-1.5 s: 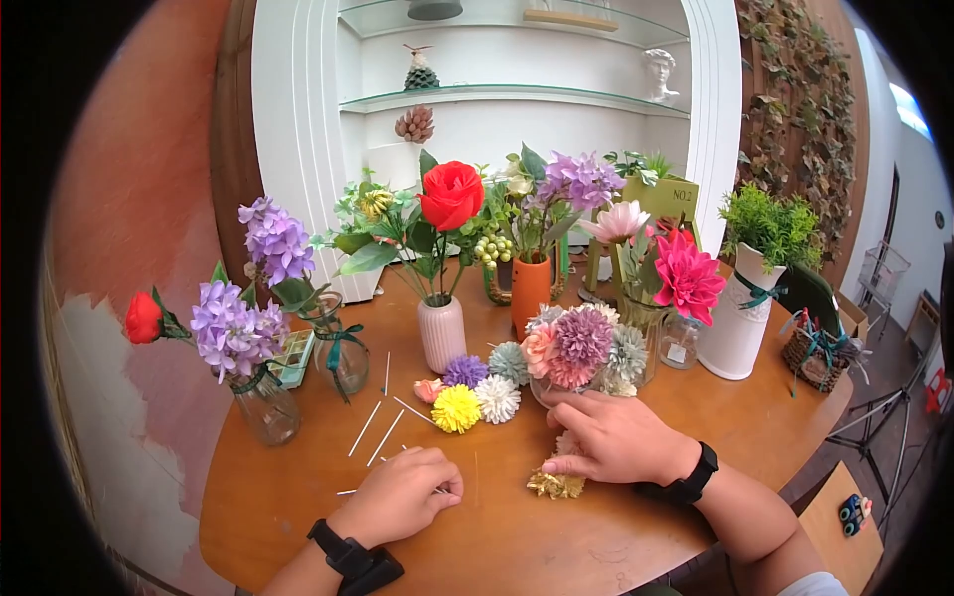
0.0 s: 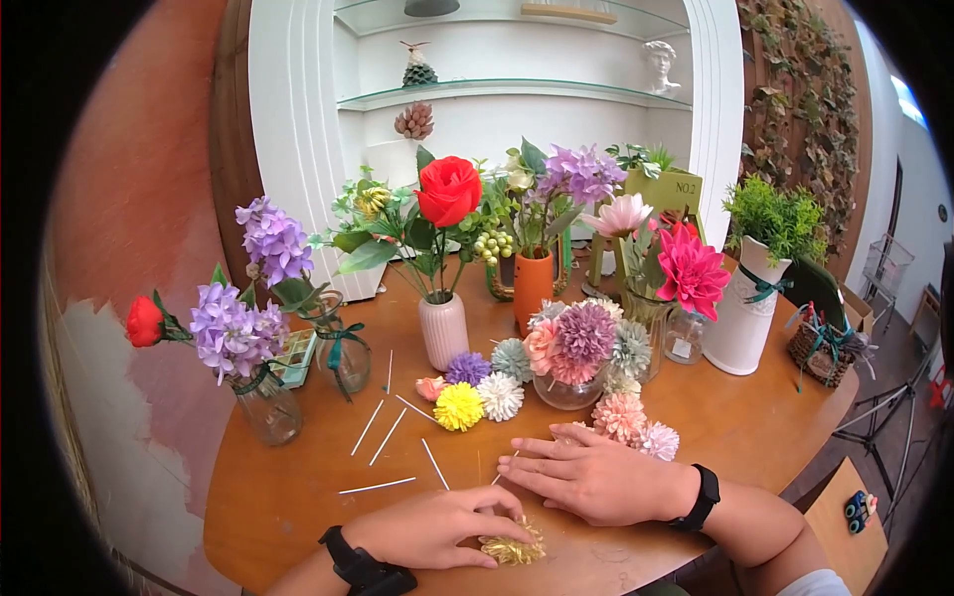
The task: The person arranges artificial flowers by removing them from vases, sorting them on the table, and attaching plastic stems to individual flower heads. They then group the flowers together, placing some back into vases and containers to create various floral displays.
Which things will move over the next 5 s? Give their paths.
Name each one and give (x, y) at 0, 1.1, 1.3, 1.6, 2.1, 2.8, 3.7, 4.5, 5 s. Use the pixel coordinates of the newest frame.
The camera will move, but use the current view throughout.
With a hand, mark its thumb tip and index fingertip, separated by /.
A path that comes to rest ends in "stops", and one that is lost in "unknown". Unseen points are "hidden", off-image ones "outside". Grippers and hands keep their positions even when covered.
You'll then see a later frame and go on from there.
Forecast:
golden pompom flower head: (514, 545) (461, 451) (459, 452) (460, 452) (456, 449) (455, 449) (462, 445) stops
white plastic stem: (504, 469) (514, 512) (499, 481) (493, 465) (492, 485) (489, 486) (493, 475) stops
left hand: (499, 563)/(531, 538) (456, 448)/(456, 435) (450, 445)/(452, 436) (451, 444)/(453, 437) (449, 442)/(443, 434) (450, 446)/(440, 434) (455, 452)/(449, 432) (456, 460)/(452, 440) (456, 463)/(454, 444)
right hand: (552, 494)/(516, 466) (558, 492)/(557, 482) (565, 489)/(555, 477) (550, 510)/(525, 492) (548, 532)/(522, 509) (548, 533)/(524, 512) (547, 524)/(521, 500) stops

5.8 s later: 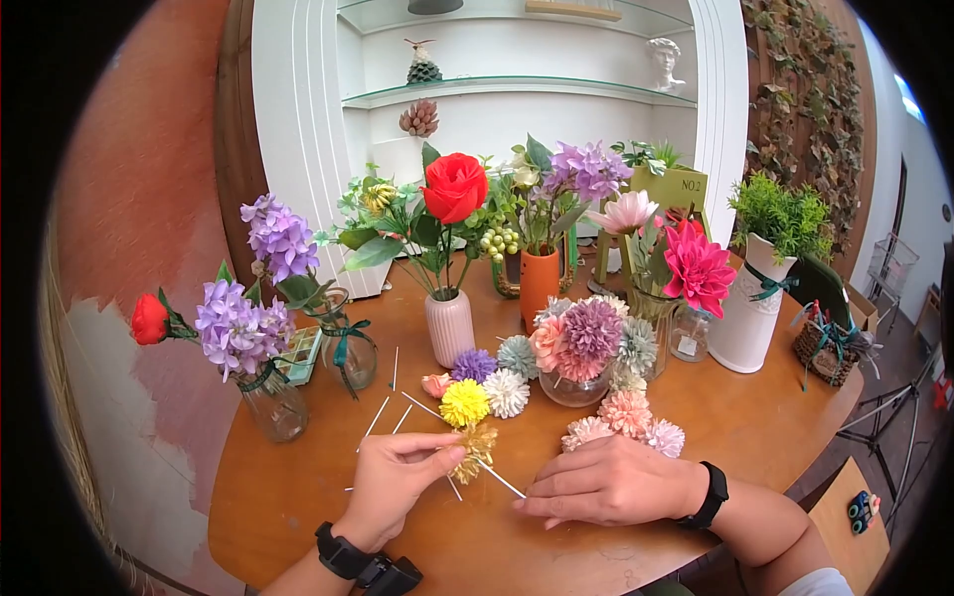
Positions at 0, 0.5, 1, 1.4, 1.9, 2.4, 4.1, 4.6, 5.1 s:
golden pompom flower head: (473, 451) (479, 454) (487, 442) (484, 450) (533, 480) (554, 486) (600, 338) (565, 343) (569, 325)
white plastic stem: (501, 478) (505, 480) (512, 478) (513, 484) (511, 536) (529, 508) hidden hidden hidden
left hand: (461, 455)/(460, 439) (466, 458)/(464, 444) (467, 454)/(464, 423) (517, 497)/(524, 481) (523, 519)/(532, 516) (521, 523)/(528, 514) unknown
right hand: (554, 521)/(526, 500) (556, 526)/(525, 503) (556, 523)/(533, 503) (555, 522)/(535, 502) (564, 488)/(556, 449) (582, 496)/(567, 472) (626, 364)/(619, 337) (604, 399)/(594, 349) (592, 429)/(573, 361)

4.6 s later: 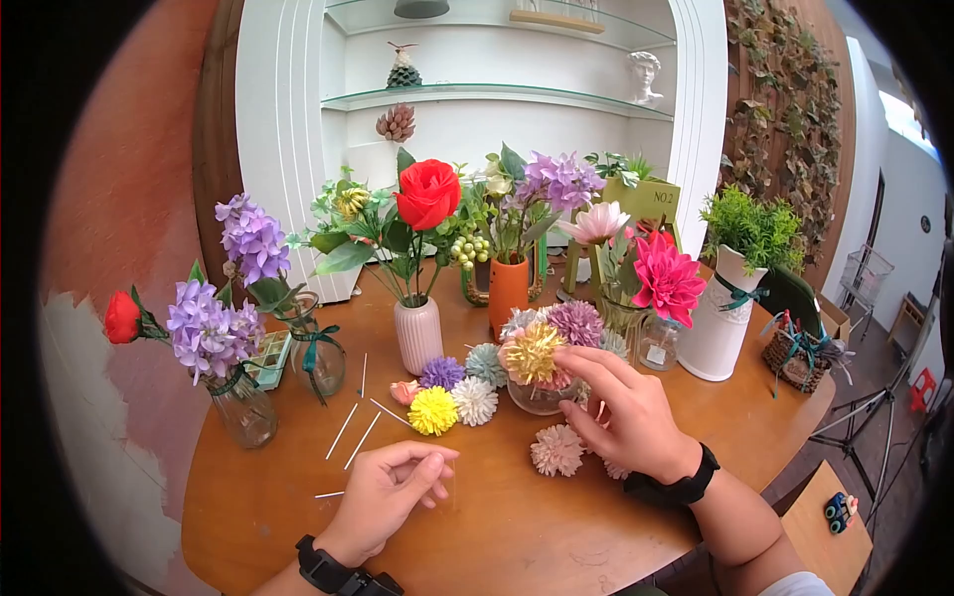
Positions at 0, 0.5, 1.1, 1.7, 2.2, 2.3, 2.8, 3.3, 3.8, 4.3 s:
bright yellow pompom flower head: (432, 411) (432, 411) (432, 411) (432, 411) (432, 411) (429, 423) (425, 443) (421, 476) (426, 464) (403, 472)
white plastic stem: (414, 494) (414, 494) (414, 494) (414, 494) (414, 494) (414, 494) (414, 494) (447, 500) (449, 503) (448, 511)
white plastic stem: (389, 413) (389, 413) (389, 413) (389, 413) (389, 413) (389, 413) (431, 485) (440, 460) stops
right hand: (573, 407)/(563, 357) (562, 437)/(542, 370) (560, 441)/(543, 365) (548, 463)/(544, 446) (536, 493)/(540, 482) (536, 492)/(540, 481) (543, 492)/(540, 483) (543, 496)/(547, 485) stops

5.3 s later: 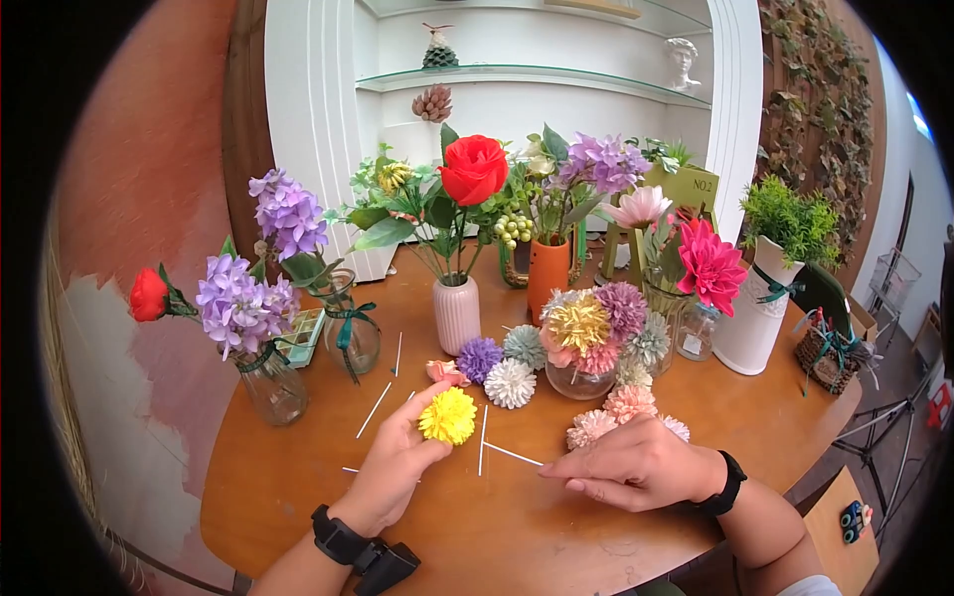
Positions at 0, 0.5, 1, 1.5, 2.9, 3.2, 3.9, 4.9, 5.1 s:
bright yellow pompom flower head: (447, 416) (457, 410) (450, 410) (459, 414) (461, 417) (461, 417) hidden (478, 421) (479, 423)
white plastic stem: (514, 454) (527, 438) (517, 450) (507, 461) (514, 456) stops
left hand: (456, 441)/(456, 382) (452, 427)/(452, 395) (442, 413)/(443, 399) (452, 420)/(442, 418) stops

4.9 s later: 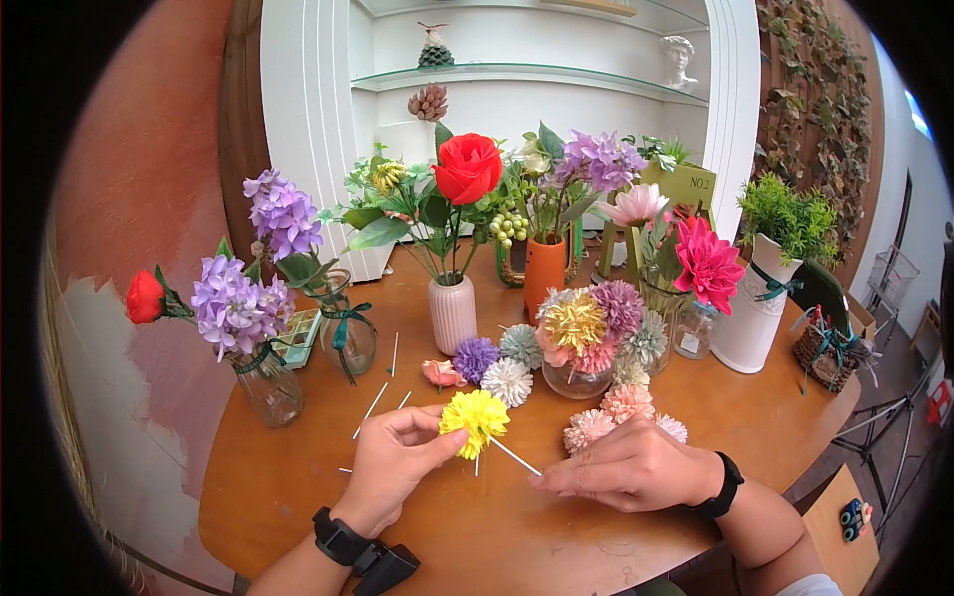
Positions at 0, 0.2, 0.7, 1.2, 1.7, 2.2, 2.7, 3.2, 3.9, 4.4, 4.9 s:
bright yellow pompom flower head: (474, 422) (474, 423) (475, 429) (481, 436) (495, 438) (547, 488) (638, 359) (708, 307) (665, 316) (649, 321) (677, 310)
white plastic stem: (514, 456) (515, 457) (517, 463) (520, 463) (515, 495) (562, 540) (587, 406) hidden hidden (593, 342) hidden
left hand: (461, 437)/(459, 428) (463, 438)/(458, 432) (466, 439)/(453, 437) (468, 450)/(462, 443) (470, 449)/(464, 433) (512, 500)/(525, 479) (484, 458)/(492, 446) (478, 454)/(486, 442) stops
right hand: (577, 489)/(545, 480) (579, 488)/(545, 481) (578, 490)/(549, 484) (589, 484)/(553, 484) (570, 492)/(549, 444) (575, 499)/(564, 472) (643, 387)/(664, 346) (700, 337)/(718, 330) (673, 348)/(685, 336) (665, 352)/(677, 335) (679, 344)/(696, 339)

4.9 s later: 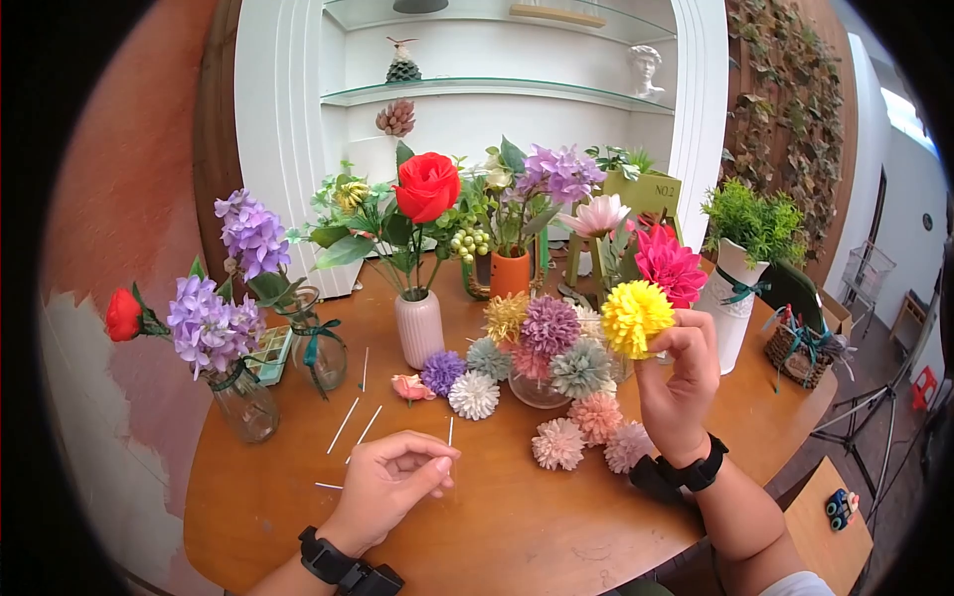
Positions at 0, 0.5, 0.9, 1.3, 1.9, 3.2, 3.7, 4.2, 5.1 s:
bright yellow pompom flower head: (637, 319) (607, 335) (650, 320) (639, 329) (656, 321) (583, 343) (623, 321) (609, 326) (654, 314)
white plastic stem: hidden hidden hidden hidden hidden hidden hidden (553, 329) (600, 324)
bunch of pastel pompom flowers: (555, 344) (546, 344) (549, 344) (549, 344) (549, 344) (536, 341) (544, 342) (535, 335) (539, 335)
right hand: (640, 351)/(655, 346) (622, 367)/(629, 357) (647, 357)/(660, 348) (646, 363)/(653, 356) (661, 361)/(669, 354) (607, 378)/(608, 368) (636, 359)/(641, 346) (624, 360)/(627, 356) (668, 337)/(669, 343)

